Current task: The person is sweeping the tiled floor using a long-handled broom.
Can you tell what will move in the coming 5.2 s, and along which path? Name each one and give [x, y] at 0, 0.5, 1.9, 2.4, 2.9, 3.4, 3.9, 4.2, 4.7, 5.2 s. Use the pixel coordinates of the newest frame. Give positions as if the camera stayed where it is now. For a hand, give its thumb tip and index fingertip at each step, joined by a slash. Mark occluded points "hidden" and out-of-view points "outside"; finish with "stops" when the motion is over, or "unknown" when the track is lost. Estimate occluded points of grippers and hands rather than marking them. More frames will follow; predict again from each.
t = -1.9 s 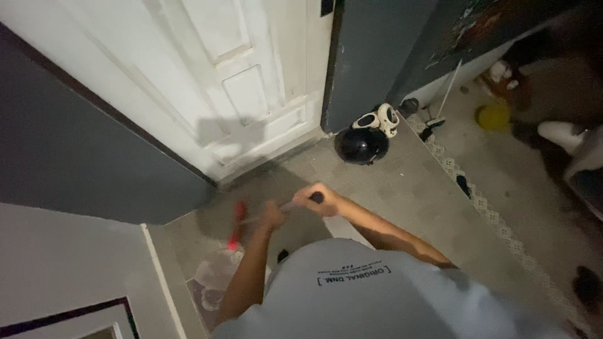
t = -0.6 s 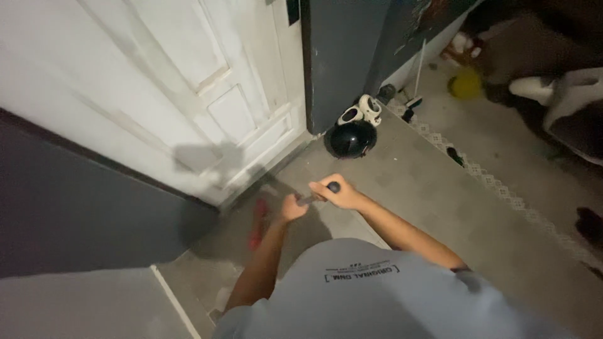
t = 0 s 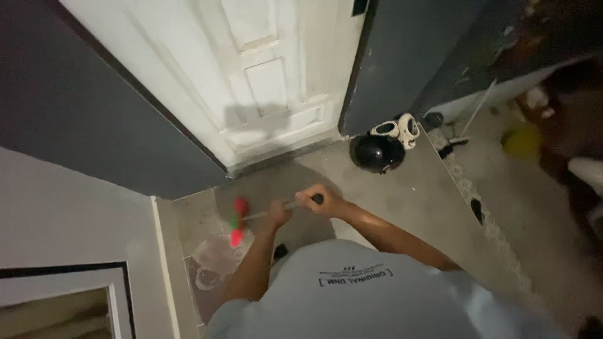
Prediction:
red and green broom with long grey handle: [254, 217] [301, 179] [292, 202] [217, 220] [288, 226] [229, 264] [228, 245] [217, 228] [165, 222] [200, 232]
left hand: [291, 207]/[292, 202] [325, 189]/[326, 186] [315, 221]/[313, 218] [270, 223]/[267, 213] [309, 247]/[309, 240] [277, 248]/[273, 241] [279, 242]/[272, 241] [260, 230]/[253, 229] [223, 224]/[222, 215] [249, 246]/[247, 243]
right hand: [299, 199]/[307, 206] [303, 189]/[318, 196] [257, 231]/[267, 245] [261, 227]/[272, 239] [255, 280]/[266, 287] [279, 262]/[287, 278] [234, 274]/[252, 283] [195, 257]/[212, 267] [192, 225]/[199, 240] [205, 258]/[211, 277]

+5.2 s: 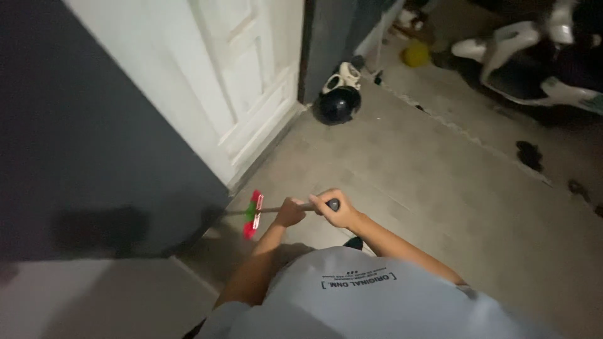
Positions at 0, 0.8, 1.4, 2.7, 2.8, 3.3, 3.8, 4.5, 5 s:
red and green broom with long grey handle: [269, 210] [300, 202] [369, 153] [360, 117] [356, 116] [354, 135] [476, 118] [421, 131] [481, 87]
left hand: [305, 211]/[300, 210] [327, 199]/[324, 198] [386, 171]/[379, 172] [372, 153]/[365, 149] [375, 153]/[366, 148] [371, 154]/[364, 155] [470, 144]/[473, 141] [434, 152]/[430, 152] [482, 121]/[472, 120]
right hand: [312, 199]/[324, 213] [375, 177]/[377, 191] [427, 154]/[437, 164] [394, 116]/[400, 133] [403, 114]/[406, 133] [429, 122]/[429, 138] [519, 114]/[509, 130] [505, 122]/[504, 138] [529, 79]/[534, 93]

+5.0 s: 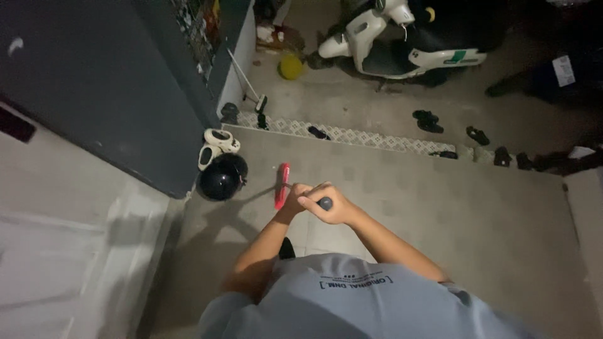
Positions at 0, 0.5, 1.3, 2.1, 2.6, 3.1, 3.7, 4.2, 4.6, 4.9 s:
red and green broom with long grey handle: [285, 186] [249, 190] [290, 167] [335, 113] [318, 103] [298, 86] [321, 84] [346, 95] [336, 120] [357, 94]
left hand: [318, 196]/[310, 197] [290, 177]/[287, 180] [313, 158]/[311, 161] [357, 119]/[356, 120] [340, 94]/[337, 96] [323, 98]/[318, 101] [346, 99]/[342, 99] [364, 109]/[361, 109] [361, 116]/[357, 114] [362, 108]/[357, 106]
right hand: [302, 200]/[317, 208] [284, 152]/[295, 165] [333, 125]/[344, 134] [387, 88]/[397, 95] [350, 79]/[363, 83] [339, 50]/[350, 58] [355, 68]/[362, 74] [398, 61]/[409, 64] [380, 92]/[386, 96] [387, 88]/[399, 84]

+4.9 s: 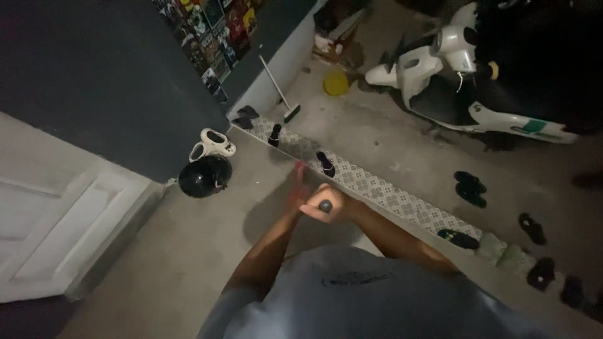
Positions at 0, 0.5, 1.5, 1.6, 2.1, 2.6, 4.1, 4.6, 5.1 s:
red and green broom with long grey handle: [299, 186] [232, 243] [261, 286] [265, 290] [250, 299] [323, 244] [260, 305] [327, 266] [365, 268]
left hand: [319, 194]/[317, 187] [270, 227]/[268, 221] [298, 285]/[299, 279] [304, 284]/[305, 278] [296, 269]/[294, 257] [357, 239]/[352, 236] [308, 274]/[302, 277] [362, 253]/[360, 243] [396, 254]/[391, 252]
right hand: [305, 209]/[327, 208] [248, 242]/[256, 244] outside outside [317, 297]/[319, 312] [373, 276]/[385, 282] [317, 293]/[333, 300] [379, 287]/[379, 294] [449, 305]/[457, 312]

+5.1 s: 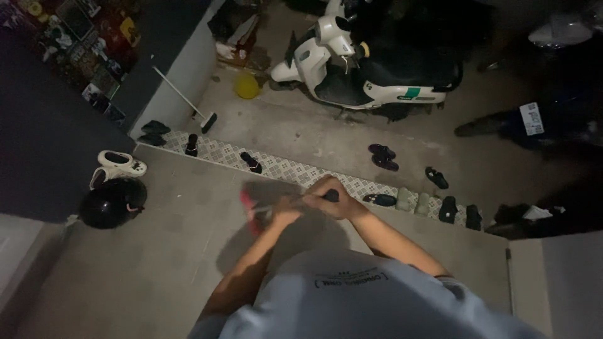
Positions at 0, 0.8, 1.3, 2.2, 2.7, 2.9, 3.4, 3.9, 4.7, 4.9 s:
red and green broom with long grey handle: [265, 209] [259, 225] [210, 338] [259, 326] [315, 266] [323, 277] [333, 268] [292, 266] [216, 256] [221, 232]
left hand: [304, 202]/[302, 203] [300, 232]/[295, 231] [265, 301]/[264, 294] [305, 297]/[299, 299] [341, 258]/[338, 259] [356, 264]/[349, 259] [358, 254]/[352, 251] [321, 253]/[318, 247] [223, 276]/[226, 274] [228, 234]/[237, 230]
right hand: [309, 200]/[319, 206] [286, 255]/[290, 257] outside [305, 334]/[314, 338] [350, 314]/[364, 311] [381, 302]/[398, 300] [378, 297]/[378, 287] [344, 283]/[351, 277] [204, 301]/[221, 295] [195, 287]/[200, 284]

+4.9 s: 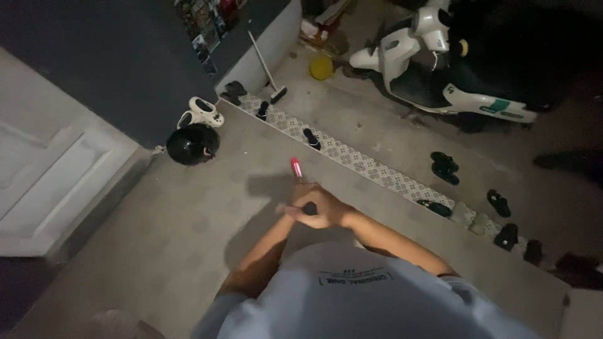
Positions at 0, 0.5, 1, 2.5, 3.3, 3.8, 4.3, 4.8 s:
red and green broom with long grey handle: [299, 177] [228, 213] [274, 156] [263, 95] [197, 166] [234, 100] [227, 116] [243, 106]
left hand: [293, 185]/[301, 184] [266, 206]/[262, 200] [302, 159]/[296, 164] [289, 110]/[295, 108] [234, 157]/[233, 153] [247, 142]/[245, 141] [260, 131]/[257, 133] [278, 119]/[276, 122]
right hand: [288, 213]/[290, 214] [279, 192]/[289, 199] [301, 145]/[318, 149] [275, 93]/[294, 91] [218, 139]/[229, 139] [219, 125]/[233, 128] [249, 84]/[267, 83] [269, 73]/[267, 80]

